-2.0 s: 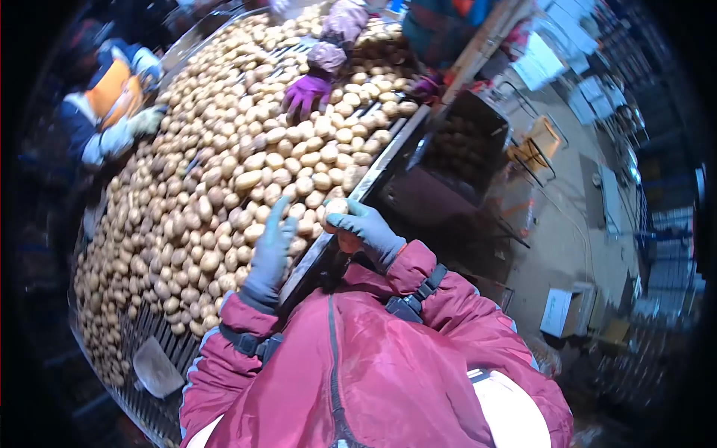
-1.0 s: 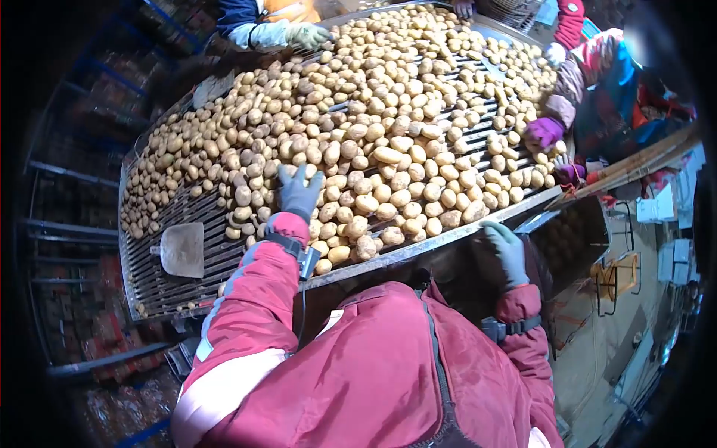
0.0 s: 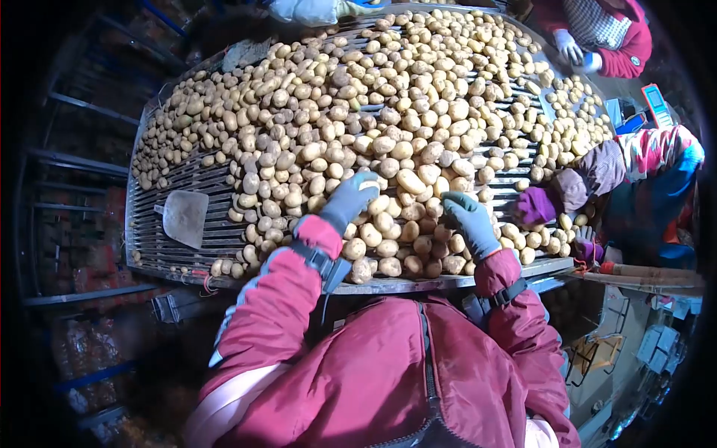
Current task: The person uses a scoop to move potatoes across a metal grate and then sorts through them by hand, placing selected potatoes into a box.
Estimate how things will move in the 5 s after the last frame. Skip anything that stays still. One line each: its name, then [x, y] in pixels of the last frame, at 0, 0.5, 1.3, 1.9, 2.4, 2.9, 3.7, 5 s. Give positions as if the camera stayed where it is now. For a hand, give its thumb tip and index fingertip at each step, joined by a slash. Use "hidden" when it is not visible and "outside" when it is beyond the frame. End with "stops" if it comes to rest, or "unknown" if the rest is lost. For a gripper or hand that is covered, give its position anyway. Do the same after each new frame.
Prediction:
pale oval potato: [369, 186] [384, 193] [330, 183] [318, 208] [318, 208] hidden hidden hidden
pair of tan potatoes: hidden hidden hidden hidden [463, 178] [486, 253] [555, 314] hidden
left hand: [375, 188]/[374, 177] [377, 179]/[388, 176] [338, 187]/[327, 167] [324, 225]/[304, 205] [312, 231]/[302, 213] [352, 203]/[350, 177] [416, 198]/[413, 192] [367, 257]/[359, 237]
right hand: [447, 204]/[444, 196] [418, 197]/[412, 184] [469, 185]/[459, 182] [443, 120]/[452, 113] [479, 151]/[455, 153] [508, 233]/[482, 225] [569, 318]/[564, 310] [452, 208]/[441, 208]

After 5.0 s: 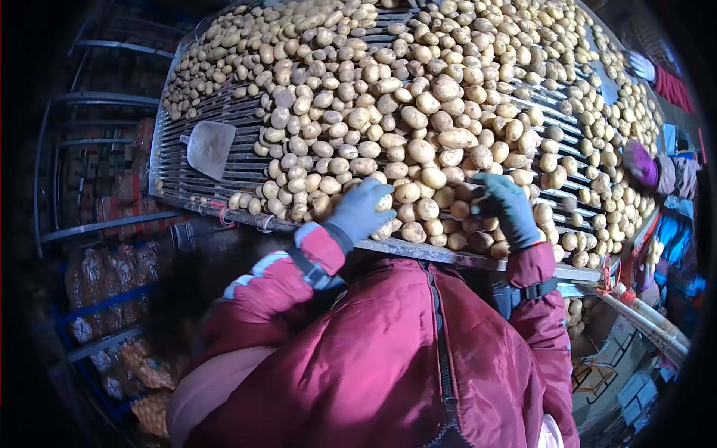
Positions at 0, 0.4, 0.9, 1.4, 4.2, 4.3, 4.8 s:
round tan potato: hidden [414, 211] [398, 226] [375, 223] [519, 303] [512, 298] [528, 329]
left hand: [390, 214]/[386, 190] [356, 193]/[347, 175] [351, 188]/[343, 165] [298, 134]/[291, 126] [492, 225]/[499, 220] [506, 258]/[516, 241] [512, 290]/[527, 266]
right hand: [492, 181]/[480, 179] [409, 203]/[400, 197] [392, 216]/[385, 212] [368, 220]/[361, 207] [554, 292]/[545, 263] [555, 286]/[541, 262] [565, 317]/[552, 294]

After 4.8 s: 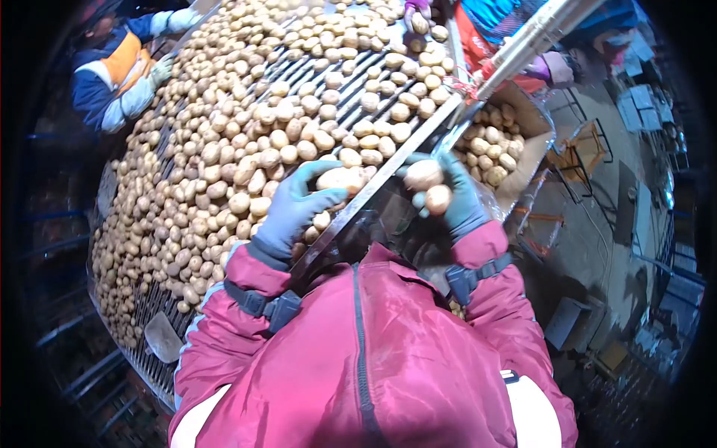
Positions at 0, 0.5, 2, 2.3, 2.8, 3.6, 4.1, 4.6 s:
blemished oval potato: [339, 181] [359, 236] [444, 285] [469, 323] hidden hidden hidden hidden
yellow oval potato: hidden hidden hidden hidden hidden [239, 202] [205, 224] [200, 214]
left hand: [345, 200]/[341, 174] [359, 249]/[362, 220] [256, 266]/[260, 251] [225, 247]/[227, 234] [206, 242]/[204, 230] [239, 198]/[244, 190] [199, 210]/[207, 205] [194, 200]/[198, 193]
right hand: [448, 151]/[419, 157] [383, 228]/[367, 221] [446, 290]/[449, 267] [481, 322]/[487, 310] [283, 235]/[283, 219] [242, 161]/[241, 143] [231, 120]/[231, 101] [262, 118]/[261, 117]

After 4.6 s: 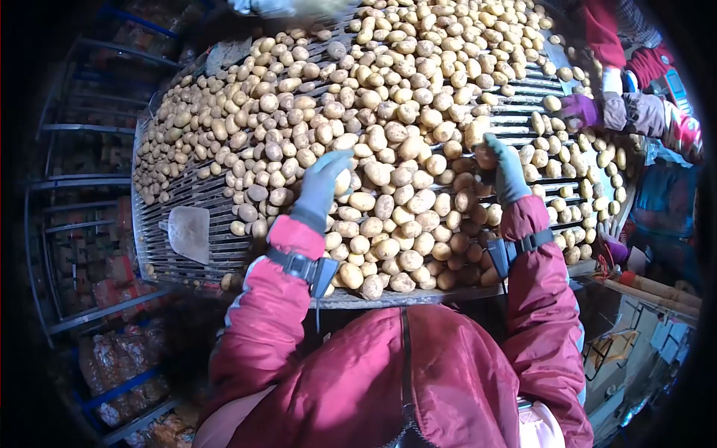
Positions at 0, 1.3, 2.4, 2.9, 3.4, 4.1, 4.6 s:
brown potato: [485, 157] [570, 304] hidden hidden hidden hidden hidden
long tan potato: hidden [494, 276] [494, 266] [511, 252] [500, 248] [457, 281] [408, 300]
large yellow potato: hidden hidden hidden hidden hidden [364, 239] [389, 269]
left hand: [347, 164]/[353, 157] [389, 146]/[373, 128] [452, 212]/[454, 192] [467, 208]/[477, 189] [396, 203]/[398, 184] [372, 248]/[370, 225] [378, 264]/[383, 251]
right hand: [474, 152]/[470, 145] [575, 285]/[573, 278] [493, 277]/[499, 247] [521, 239]/[506, 230] [514, 227]/[488, 238] [453, 258]/[442, 256] [401, 270]/[394, 261]

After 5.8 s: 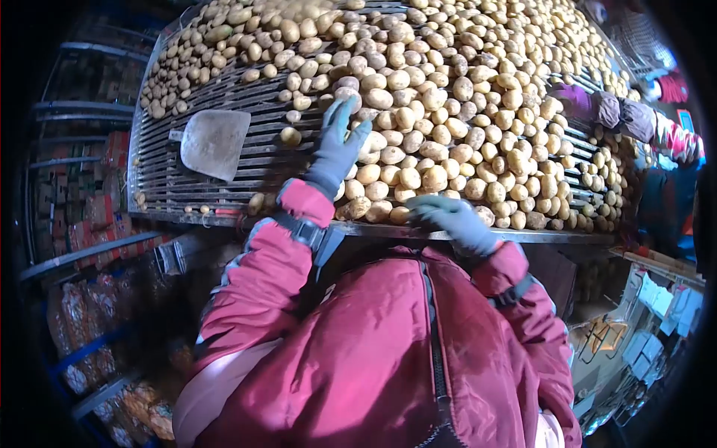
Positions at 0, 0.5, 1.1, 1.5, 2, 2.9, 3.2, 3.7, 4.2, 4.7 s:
left hand: [369, 126]/[357, 101] [354, 122]/[331, 113] [498, 105]/[481, 85] [564, 116]/[557, 102] [530, 109]/[522, 110] [495, 87]/[488, 76] [497, 118]/[490, 98] [398, 117]/[388, 100] [366, 86]/[357, 71] [286, 156]/[282, 146]
right hand: [421, 217]/[409, 207] [365, 223]/[350, 200] [486, 162]/[482, 150] [571, 164]/[567, 154] [604, 186]/[613, 183] [607, 209]/[608, 199] [567, 161]/[561, 151] [517, 176]/[508, 170] [500, 184]/[494, 179] [438, 200]/[430, 203]

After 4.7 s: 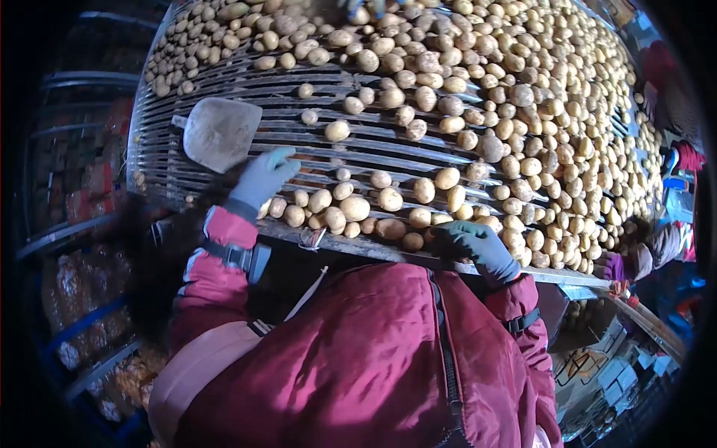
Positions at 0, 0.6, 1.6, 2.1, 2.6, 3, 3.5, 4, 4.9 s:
round yellow potato: hidden hidden [449, 186] [492, 252] [475, 264] [525, 299] hidden hidden hidden
pale yellow potato: hidden hidden [333, 227] [350, 223] [380, 196] hidden hidden hidden hidden
pinkish oval potato: hidden hidden hidden hidden hidden hidden hidden [495, 193] [526, 229]
left hand: [301, 166]/[296, 152] [400, 183]/[398, 147] [337, 188]/[328, 166] [352, 230]/[354, 204] [376, 180]/[385, 179] [479, 233]/[484, 218] [492, 167]/[497, 142] [498, 171]/[507, 179] [530, 223]/[537, 205]
right hand: [455, 239]/[445, 238] [441, 223]/[431, 210] [453, 181]/[452, 166] [507, 232]/[485, 231] [467, 254]/[466, 245] [540, 276]/[529, 265] [601, 310]/[600, 303] [562, 177]/[564, 163] [532, 212]/[516, 195]

